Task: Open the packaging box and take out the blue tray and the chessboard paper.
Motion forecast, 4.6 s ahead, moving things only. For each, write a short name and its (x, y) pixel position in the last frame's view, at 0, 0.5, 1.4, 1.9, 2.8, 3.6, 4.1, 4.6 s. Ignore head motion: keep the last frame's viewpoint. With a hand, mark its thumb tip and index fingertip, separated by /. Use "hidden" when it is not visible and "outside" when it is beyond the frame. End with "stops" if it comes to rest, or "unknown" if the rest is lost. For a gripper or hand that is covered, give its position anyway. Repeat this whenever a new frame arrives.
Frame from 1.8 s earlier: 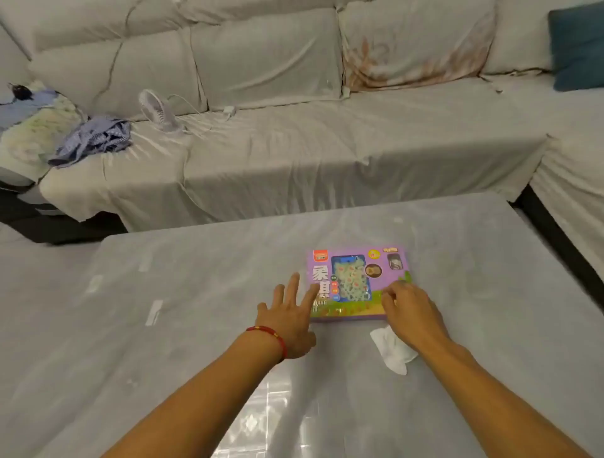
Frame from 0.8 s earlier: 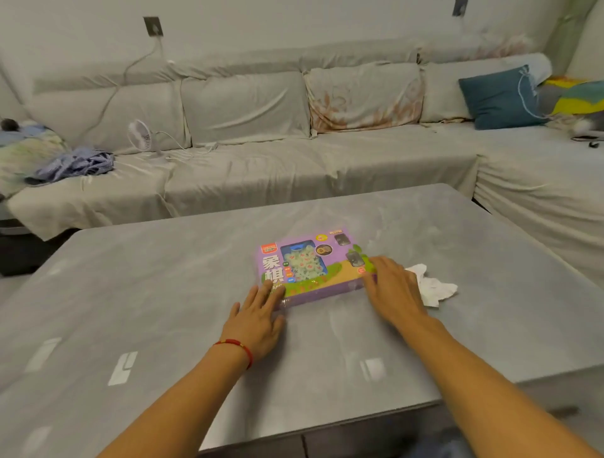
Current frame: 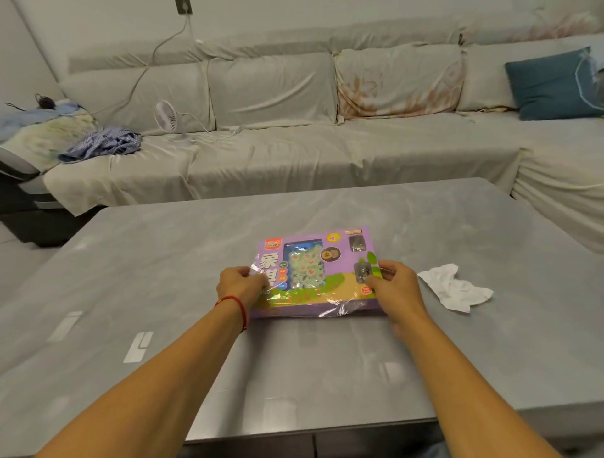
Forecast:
purple chess packaging box: (317, 272) (394, 252) (476, 231) (285, 275) (250, 312) (237, 313) (210, 308) (212, 264)
clear plastic wrapper: (315, 274) (320, 239) (395, 233) (408, 242) stops
clear plastic insert tray: hidden hidden hidden hidden hidden (308, 302) (316, 316) (334, 312)
blue tray of chess pieces: (305, 264) (380, 241) (471, 213) (268, 268) (232, 303) (234, 304) (284, 308) (323, 306)
metal wire puzzle: hidden hidden hidden hidden hidden hidden (331, 294) (379, 291)
metal wire puzzle: hidden hidden hidden hidden hidden hidden (333, 323) (387, 320)
left hand: (266, 277)/(255, 272) (294, 258)/(283, 238) (361, 229)/(349, 220) (215, 275)/(231, 280) (182, 301)/(189, 311) (285, 315)/(289, 312) (257, 315)/(259, 305) (217, 274)/(215, 278)
right hand: (365, 276)/(372, 266) (458, 274)/(467, 264) (532, 269)/(562, 262) (347, 280)/(339, 270) (296, 306)/(310, 304) (307, 301)/(315, 300) (339, 315)/(355, 317) (398, 312)/(412, 322)

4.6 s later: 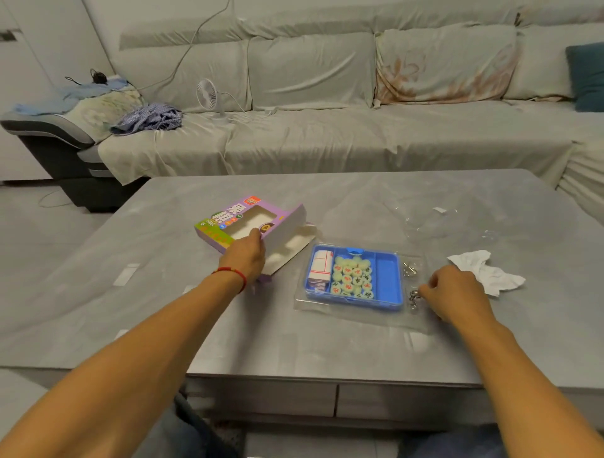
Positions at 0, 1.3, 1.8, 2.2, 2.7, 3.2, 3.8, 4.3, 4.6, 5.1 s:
purple chess packaging box: (255, 231) (359, 196) stops
clear plastic insert tray: (363, 286) (340, 297) stops
blue tray of chess pieces: (354, 278) (326, 287) stops
red-lined chessboard paper: (320, 269) hidden hidden hidden hidden hidden hidden hidden hidden (289, 273)
metal wire puzzle: (410, 269) (390, 267) (369, 272) (403, 261) (394, 250) (389, 248) stops
metal wire puzzle: (414, 297) (381, 303) (381, 303) (381, 303) (381, 303) (381, 303) (379, 300) (410, 258) (415, 259) (415, 259)
left hand: (258, 241)/(256, 245) (322, 277)/(319, 258) (305, 287)/(299, 267) (304, 287)/(297, 265) (304, 286)/(296, 266) (303, 285)/(296, 264) (303, 284)/(297, 262) (301, 284)/(296, 261) (301, 279)/(296, 260) (296, 268)/(277, 249)
right hand: (427, 290)/(440, 300) (405, 270)/(392, 263) (371, 275)/(375, 270) (406, 262)/(405, 260) (401, 255)/(402, 249) (373, 290)/(372, 282) (375, 298)/(374, 295) (417, 255)/(420, 248) (331, 260)/(328, 252) (303, 269)/(314, 255)

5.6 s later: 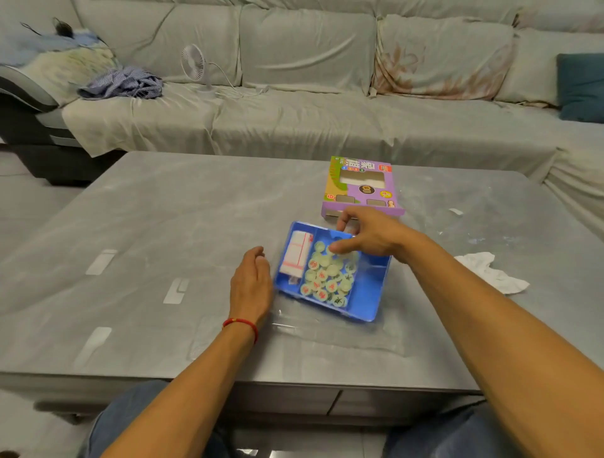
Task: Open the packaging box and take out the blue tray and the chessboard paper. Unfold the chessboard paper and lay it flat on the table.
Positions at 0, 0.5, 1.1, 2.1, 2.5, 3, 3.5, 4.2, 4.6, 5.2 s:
clear plastic insert tray: (342, 316) (307, 281) (272, 180) (286, 188) stops
blue tray of chess pieces: (333, 271) (389, 233) (370, 235) (347, 228) (354, 229) (388, 213) (387, 239) (281, 305) (279, 305) (277, 296)
red-lined chessboard paper: (296, 253) (379, 199) (363, 203) (348, 197) (353, 199) (394, 181) (388, 203) (283, 268) (281, 268) (280, 262)
small white folded leaflet: hidden (309, 275) (258, 177) (293, 180) (296, 188) (317, 180) (330, 205) (351, 243) stops
left hand: (263, 256)/(261, 248) (241, 252)/(244, 254) (255, 197)/(248, 200) (288, 187)/(282, 182) (290, 200)/(280, 184) (306, 185)/(311, 189) (334, 223)/(335, 230) (251, 296)/(247, 297) (250, 297)/(245, 295) (320, 331)/(289, 280)
right hand: (329, 247)/(341, 232) (406, 218)/(409, 222) (387, 221)/(389, 224) (367, 217)/(376, 216) (374, 217)/(383, 217) (415, 205)/(421, 207) (412, 233)/(417, 233) (303, 294)/(313, 295) (304, 295)/(314, 291) (319, 292)/(320, 281)

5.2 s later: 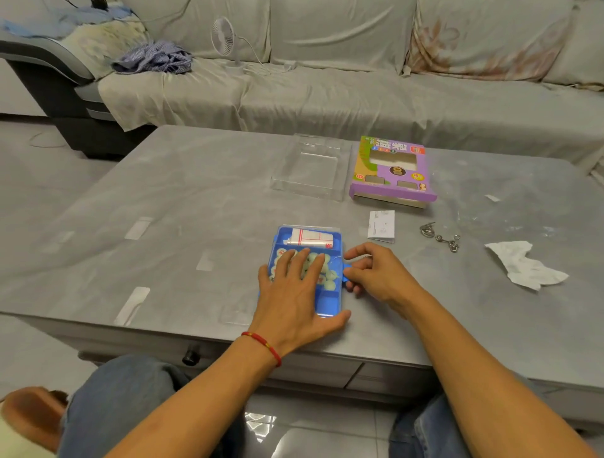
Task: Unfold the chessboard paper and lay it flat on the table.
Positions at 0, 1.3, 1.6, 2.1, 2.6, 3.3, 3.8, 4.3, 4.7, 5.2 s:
blue tray of chess pieces: (306, 270) (219, 250) stops
red-lined chessboard paper: (310, 238) (325, 237) (324, 239) (308, 253) (324, 251) (374, 234) (360, 251) (335, 249) (337, 268) (340, 275)
metal wire puzzle: (428, 229) (428, 229) (428, 229) (428, 229) (436, 234) (447, 239) (459, 235) (473, 231) stops
small white folded leaflet: (381, 224) (381, 224) (381, 224) (382, 216) (431, 222) (435, 228) (455, 223) stops
left hand: (347, 306)/(318, 256) (129, 244)/(105, 242) (192, 231)/(185, 217) (309, 253)/(304, 243) (324, 251)/(322, 245) (372, 233)/(374, 226) (364, 254)/(352, 241) (330, 258)/(324, 246) (316, 241)/(309, 234) (314, 239)/(302, 215)
right hand: (346, 269)/(348, 259) (337, 232)/(337, 229) (334, 234)/(335, 234) (363, 234)/(363, 225) (428, 240)/(425, 234) (462, 212)/(462, 213) (432, 220)/(425, 223) (353, 257)/(351, 239) (347, 260)/(349, 253) (352, 269)/(353, 276)

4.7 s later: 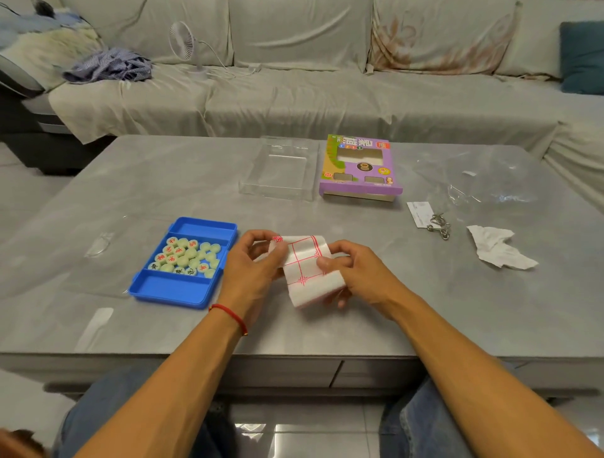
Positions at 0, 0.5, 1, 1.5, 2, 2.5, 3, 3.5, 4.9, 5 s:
red-lined chessboard paper: (308, 268) (311, 275) (319, 257) (328, 265) (322, 303) (313, 295) (336, 268) (365, 256) (331, 289) (333, 292)
left hand: (284, 243)/(277, 237) (282, 241)/(269, 218) (285, 245)/(276, 217) (270, 228)/(272, 231) (296, 245)/(272, 210) (292, 231)/(293, 237) (308, 239)/(290, 221) (318, 263)/(310, 265) (324, 268)/(312, 231) (335, 272)/(322, 235)
right hand: (317, 259)/(319, 252) (322, 268)/(325, 275) (345, 245)/(342, 245) (341, 259)/(337, 250) (308, 276)/(318, 264) (317, 267)/(320, 279) (349, 246)/(356, 274) (389, 230)/(372, 235) (401, 252)/(419, 238) (391, 240)/(406, 219)

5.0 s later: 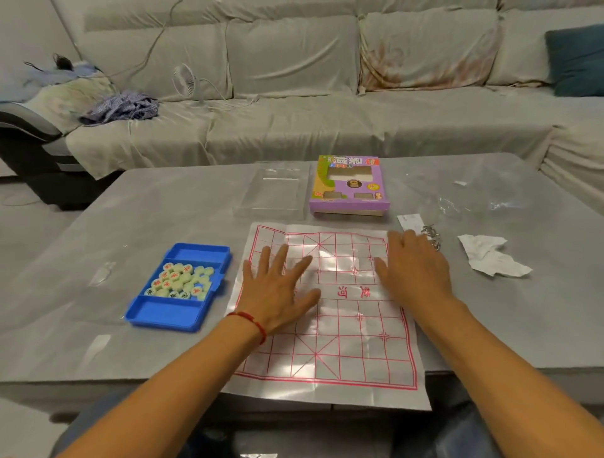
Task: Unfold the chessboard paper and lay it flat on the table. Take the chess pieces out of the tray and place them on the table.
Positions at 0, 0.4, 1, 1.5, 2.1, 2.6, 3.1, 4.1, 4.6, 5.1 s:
purple chess packaging box: (349, 185) (347, 181) (375, 177) stops
clear plastic insert tray: (274, 189) (274, 189) (254, 188) (246, 189) stops
red-lined chessboard paper: (328, 310) (329, 300) (324, 302) (333, 293) (328, 293) (325, 288) (327, 287) (322, 278) stops
left hand: (321, 290)/(310, 254) (332, 266)/(315, 234) (264, 204)/(249, 209) (315, 256)/(309, 231) (315, 256)/(308, 231) (306, 264)/(297, 235) (298, 268)/(293, 237) (178, 312)/(130, 281) (153, 314)/(114, 281) (145, 308)/(127, 277)
right hand: (377, 255)/(392, 233) (342, 206)/(341, 192) (362, 201)/(366, 188) (336, 252)/(342, 228) (342, 246)/(352, 222) (338, 288)/(341, 254) (334, 281)/(341, 245) (188, 277)/(188, 265) (147, 288)/(152, 277) (149, 295)/(152, 278)

